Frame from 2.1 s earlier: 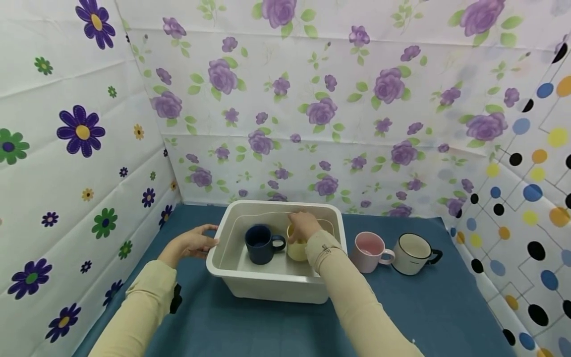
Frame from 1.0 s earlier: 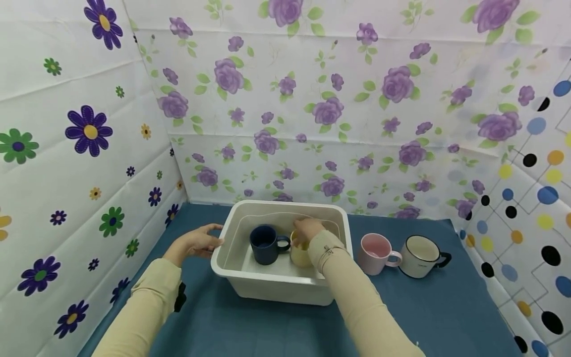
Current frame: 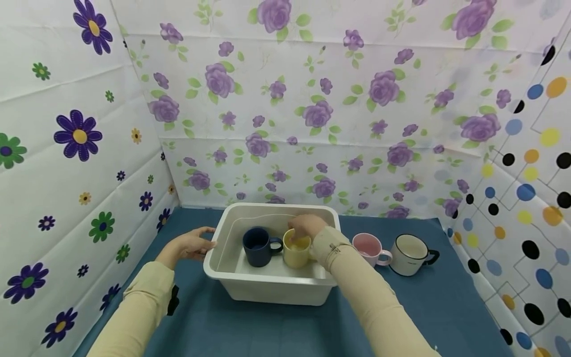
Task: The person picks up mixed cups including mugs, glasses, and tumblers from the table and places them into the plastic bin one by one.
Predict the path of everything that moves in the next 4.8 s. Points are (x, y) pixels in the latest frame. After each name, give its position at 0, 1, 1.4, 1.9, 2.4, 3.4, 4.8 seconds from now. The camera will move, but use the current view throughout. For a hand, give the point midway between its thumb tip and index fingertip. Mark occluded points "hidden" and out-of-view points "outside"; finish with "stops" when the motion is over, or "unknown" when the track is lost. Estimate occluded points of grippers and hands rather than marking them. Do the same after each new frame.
right hand: (289, 236) (287, 252) (288, 253) (291, 256) (298, 256) (322, 242) (341, 235)

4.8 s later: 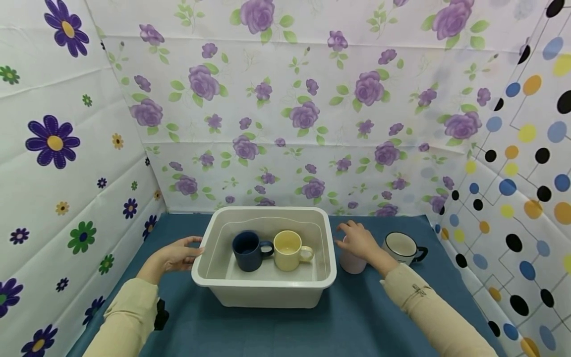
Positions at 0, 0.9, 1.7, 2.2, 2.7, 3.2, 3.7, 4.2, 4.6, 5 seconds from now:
pink mug: (354, 256) (354, 256) (354, 256) (354, 256) (354, 256) (354, 256) (352, 256) (354, 252) (351, 245) (346, 239)
right hand: (331, 235) (336, 243) (339, 245) (338, 248) (336, 248) (336, 249) (336, 244) (340, 235) (339, 228) (336, 222)

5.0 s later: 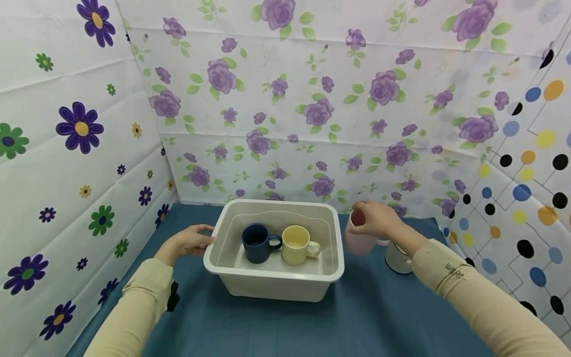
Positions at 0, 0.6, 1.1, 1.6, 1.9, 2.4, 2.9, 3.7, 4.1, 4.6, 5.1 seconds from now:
pink mug: (361, 233) (359, 226) (350, 220) (333, 222) (324, 226) (311, 236) (296, 242) (271, 251) (263, 253) (251, 255) (251, 258)
right hand: (346, 219) (340, 211) (330, 204) (313, 207) (305, 213) (292, 223) (280, 229) (254, 242) (245, 243) (235, 251) (236, 251)

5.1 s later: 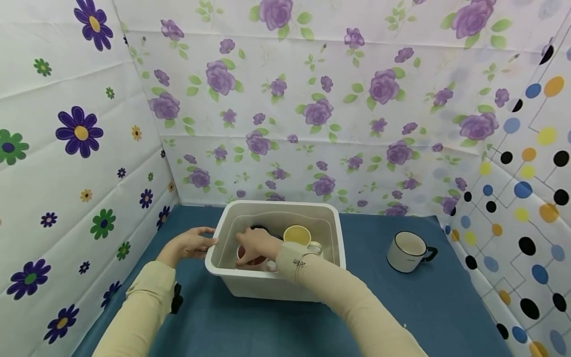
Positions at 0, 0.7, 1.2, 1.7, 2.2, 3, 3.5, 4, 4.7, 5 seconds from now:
right hand: (237, 252) (238, 261) (240, 263) (242, 264) (247, 261) (256, 253) (262, 245) (275, 243) (306, 236) (326, 226)

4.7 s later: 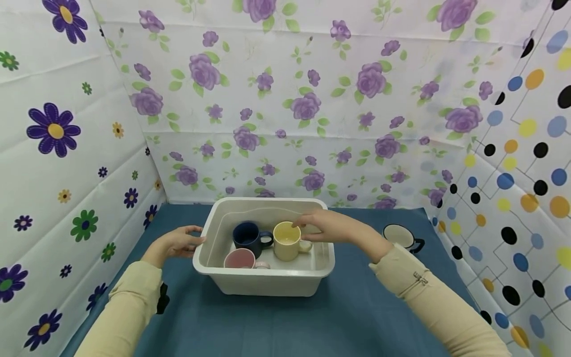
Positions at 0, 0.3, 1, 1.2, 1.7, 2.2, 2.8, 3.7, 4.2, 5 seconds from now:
right hand: (294, 232) (314, 222) (341, 211) (347, 211) (364, 213) (367, 222) (368, 227) (378, 230) stops

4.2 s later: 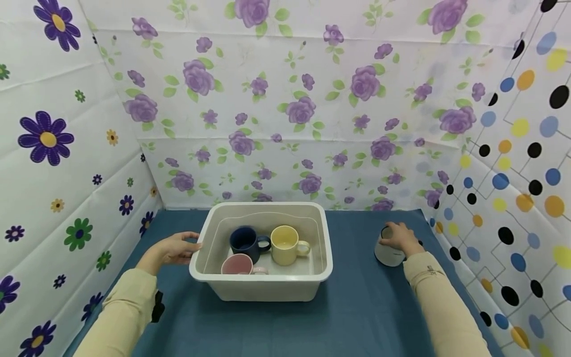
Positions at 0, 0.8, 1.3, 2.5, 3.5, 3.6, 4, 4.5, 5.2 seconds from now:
white mug with black rim and handle: (391, 247) (391, 248) (388, 244) (378, 231) (364, 223) (363, 222) (356, 218) (343, 218) (317, 223)
right hand: (378, 231) (378, 232) (376, 227) (366, 213) (349, 206) (348, 205) (340, 201) (325, 200) (298, 204)

